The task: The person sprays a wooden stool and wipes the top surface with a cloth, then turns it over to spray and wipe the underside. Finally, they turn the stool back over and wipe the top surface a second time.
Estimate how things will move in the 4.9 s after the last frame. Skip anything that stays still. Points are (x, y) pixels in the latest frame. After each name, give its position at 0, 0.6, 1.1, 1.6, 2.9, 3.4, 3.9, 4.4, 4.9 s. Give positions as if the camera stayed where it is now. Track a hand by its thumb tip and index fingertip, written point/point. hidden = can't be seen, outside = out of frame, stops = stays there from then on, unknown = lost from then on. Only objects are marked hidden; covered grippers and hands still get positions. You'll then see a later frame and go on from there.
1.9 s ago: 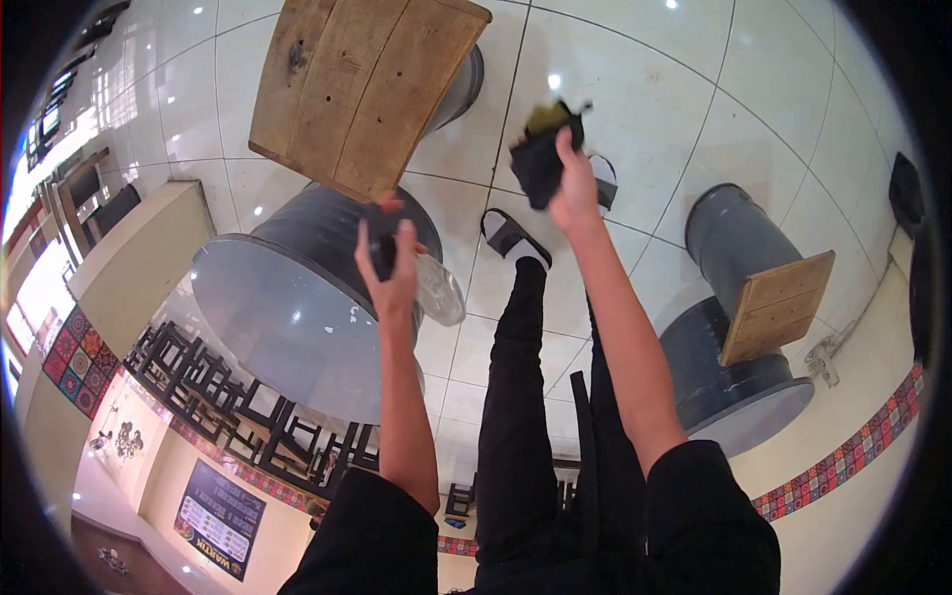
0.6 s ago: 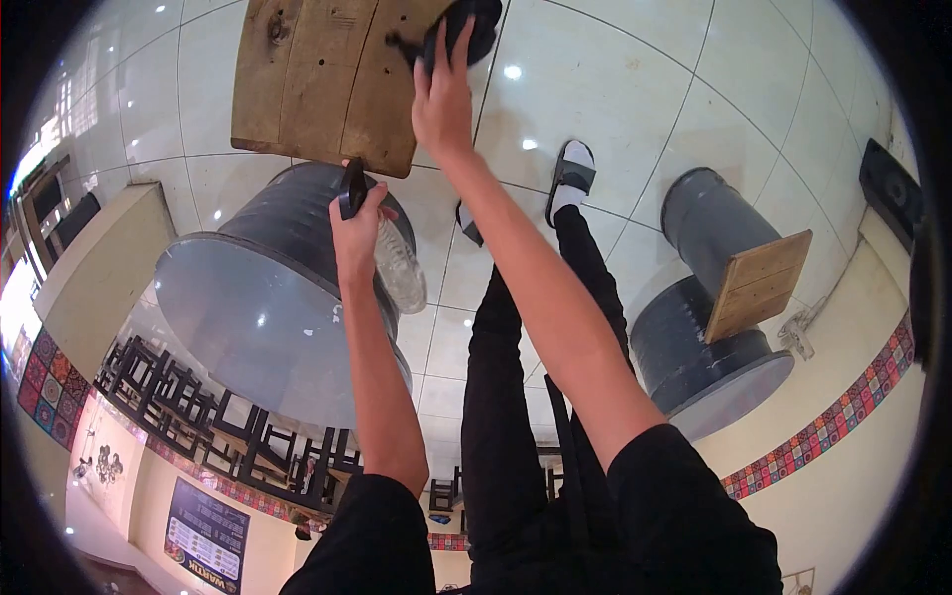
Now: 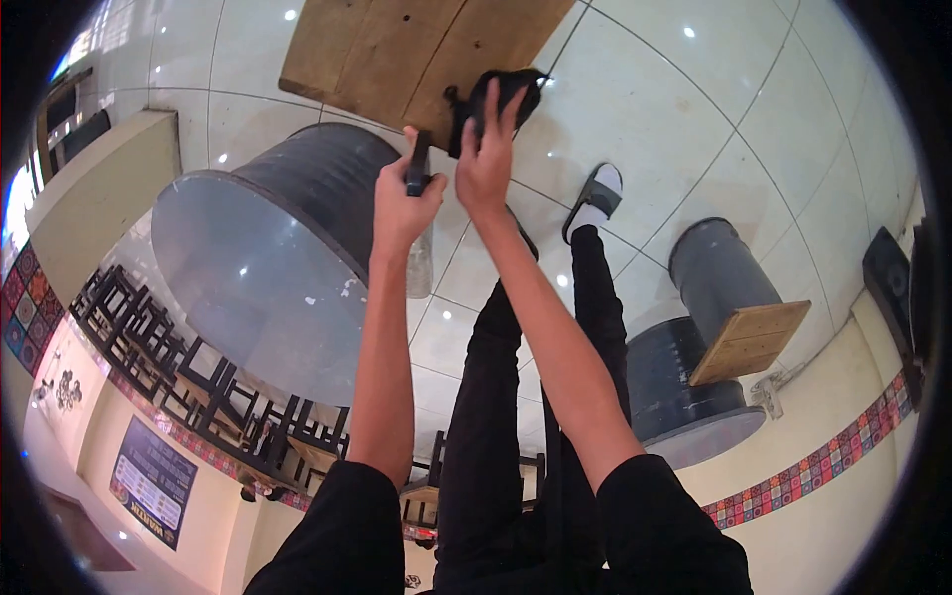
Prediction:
clear spray bottle with black trigger head: (419, 208) (443, 228) (437, 209) (431, 189) (438, 267) (486, 247) (483, 131) (451, 10) (465, 247)
black and olive cloth: (495, 107) (492, 153) (622, 193) outside (610, 106) outside outside outside (445, 3)
stool with square wooden seat and gray base: (416, 45) (416, 45) (416, 45) (405, 16) (453, 112) (424, 105) (318, 69) (288, 26) (285, 20)
left hand: (439, 178)/(430, 162) (454, 207)/(448, 192) (432, 173)/(424, 153) (416, 145)/(401, 123) (414, 218)/(406, 207) (486, 218)/(466, 209) (458, 77)/(433, 65) outside (449, 212)/(443, 217)
right hand: (466, 124)/(491, 78) (481, 169)/(495, 132) (635, 107)/(622, 148) outside (563, 59)/(585, 68) outside (263, 4)/outside outside outside

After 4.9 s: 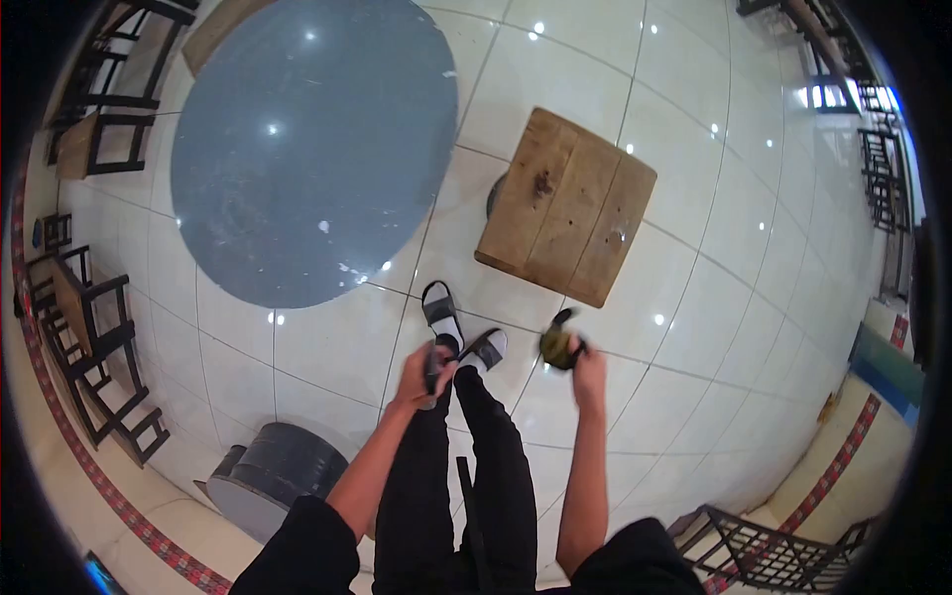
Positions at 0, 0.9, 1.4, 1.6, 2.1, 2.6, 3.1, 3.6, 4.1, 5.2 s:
clear spray bottle with black trigger head: (431, 375) (130, 439) (64, 322) (47, 277) (43, 175) hidden hidden hidden hidden hidden
black and olive cloth: (559, 345) (237, 412) (189, 307) (124, 226) (82, 117) (81, 84) (103, 42) hidden hidden (129, 18)
left hand: (449, 362)/(442, 356) (131, 422)/(126, 418) (68, 327)/(63, 303) (49, 276)/(52, 265) (46, 173)/(47, 171) unknown
right hand: (580, 343)/(571, 337) (229, 396)/(248, 394) (182, 299)/(199, 293) (119, 214)/(135, 211) (76, 116)/(88, 112) (79, 81)/(89, 67) (101, 43)/(111, 31) (89, 53)/(96, 43) unknown

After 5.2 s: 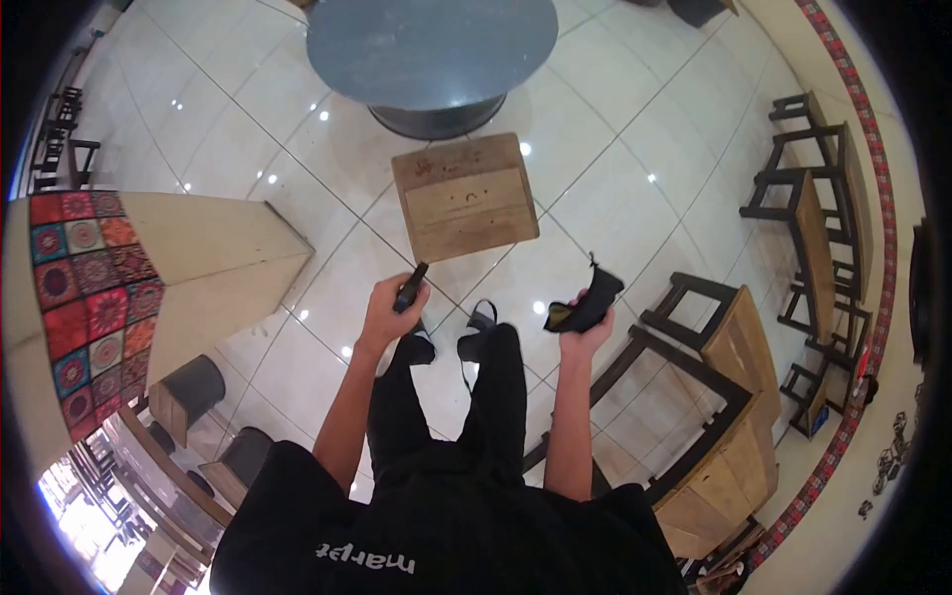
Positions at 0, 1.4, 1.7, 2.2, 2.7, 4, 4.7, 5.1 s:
clear spray bottle with black trigger head: (408, 293) (400, 312) (419, 306) (425, 297) (421, 296) (415, 286) stops
black and olive cloth: (586, 302) (524, 227) (538, 239) (526, 251) (528, 235) (442, 243) (427, 237) (522, 191)
left hand: (425, 284)/(416, 284) (417, 294)/(414, 294) (440, 291)/(436, 291) (449, 282)/(445, 278) (442, 280)/(440, 277) (413, 257)/(412, 246) (421, 261)/(418, 254) (428, 261)/(424, 252)
right hand: (608, 300)/(595, 286) (542, 230)/(530, 214) (562, 243)/(549, 228) (541, 255)/(533, 236) (532, 235)/(536, 223) (449, 252)/(441, 240) (420, 240)/(413, 232) (513, 187)/(519, 178)

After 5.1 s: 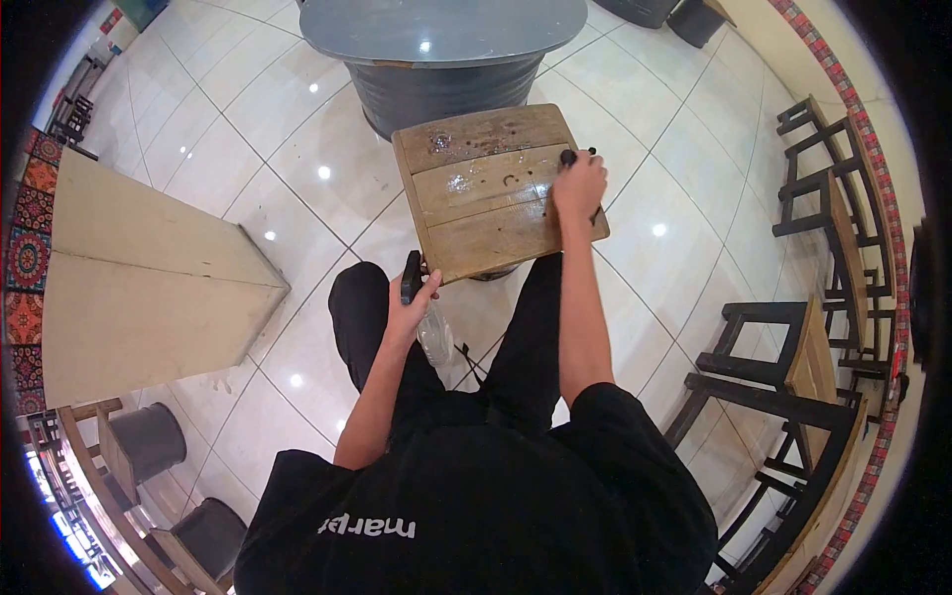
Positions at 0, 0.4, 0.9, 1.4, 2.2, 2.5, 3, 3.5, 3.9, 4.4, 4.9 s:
black and olive cloth: (577, 173) (444, 204) (529, 157) (511, 123) (512, 119) (498, 135) (493, 115) (419, 162) (552, 118) (558, 125) (588, 191)
right hand: (564, 167)/(571, 154) (430, 206)/(419, 196) (502, 150)/(508, 140) (499, 117)/(504, 106) (503, 110)/(506, 100) (479, 120)/(478, 113) (478, 107)/(477, 104) (404, 152)/(403, 143) (551, 114)/(561, 105) (554, 121)/(562, 110) (584, 190)/(590, 177)

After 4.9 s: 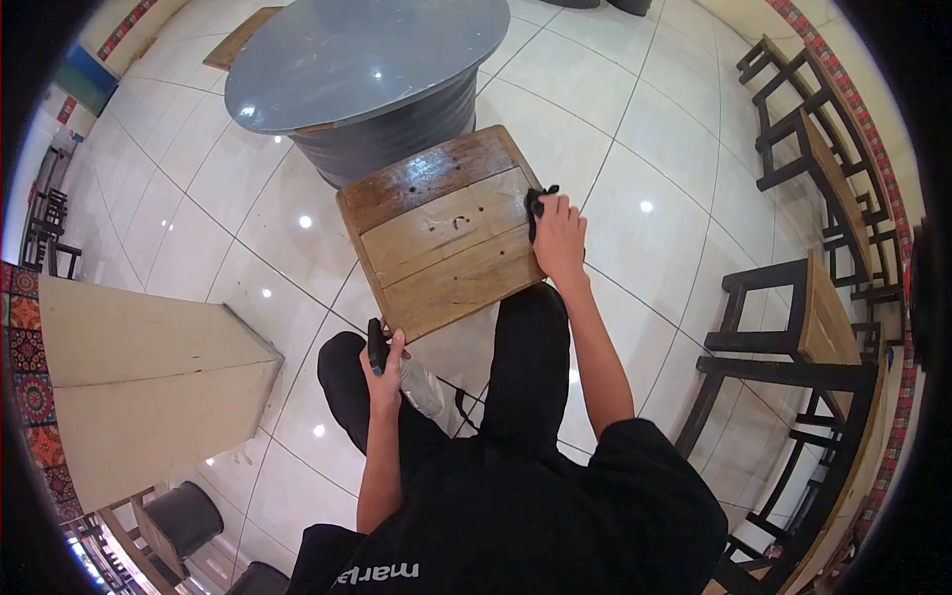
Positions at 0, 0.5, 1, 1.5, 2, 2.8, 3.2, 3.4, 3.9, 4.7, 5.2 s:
clear spray bottle with black trigger head: (409, 379) (410, 377) (409, 375) (403, 374) (402, 376) (391, 377) (395, 376) (395, 381) (367, 383) (383, 370) (388, 363)
black and olive cloth: (543, 214) (501, 139) (561, 238) (541, 202) (537, 248) (359, 208) (369, 240) (387, 301) (386, 316) (402, 278) (392, 217)
left hand: (402, 331)/(393, 320) (401, 331)/(391, 319) (400, 330)/(391, 318) (401, 330)/(388, 314) (398, 332)/(386, 314) (398, 344)/(385, 317) (402, 342)/(385, 316) (399, 348)/(386, 329) (344, 353)/(344, 345) (376, 326)/(365, 312) (385, 319)/(374, 304)
right hand: (538, 214)/(541, 199) (495, 136)/(501, 120) (555, 244)/(562, 227) (531, 199)/(541, 185) (520, 253)/(528, 238) (338, 217)/(334, 206) (351, 253)/(344, 244) (374, 319)/(368, 308) (386, 335)/(374, 326) (403, 290)/(392, 276) (388, 224)/(384, 210)

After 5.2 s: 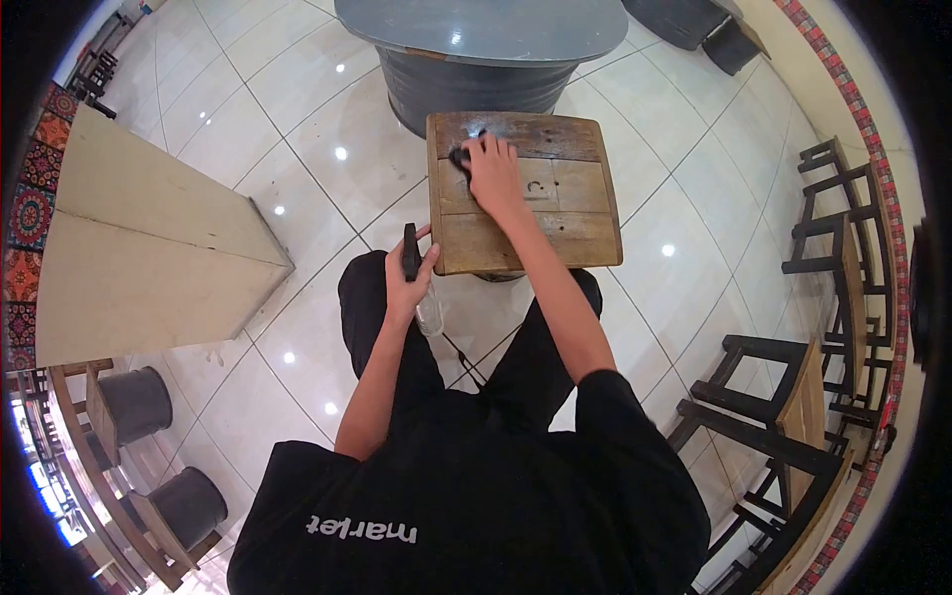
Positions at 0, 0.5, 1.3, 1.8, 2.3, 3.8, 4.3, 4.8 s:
black and olive cloth: (476, 158) (478, 209) (473, 116) (566, 133) (554, 171) (557, 185) (548, 181) (565, 198)
right hand: (469, 162)/(471, 148) (475, 217)/(470, 204) (468, 111)/(471, 98) (556, 126)/(566, 120) (544, 170)/(548, 160) (550, 184)/(558, 180) (543, 183)/(547, 177) (553, 199)/(560, 192)

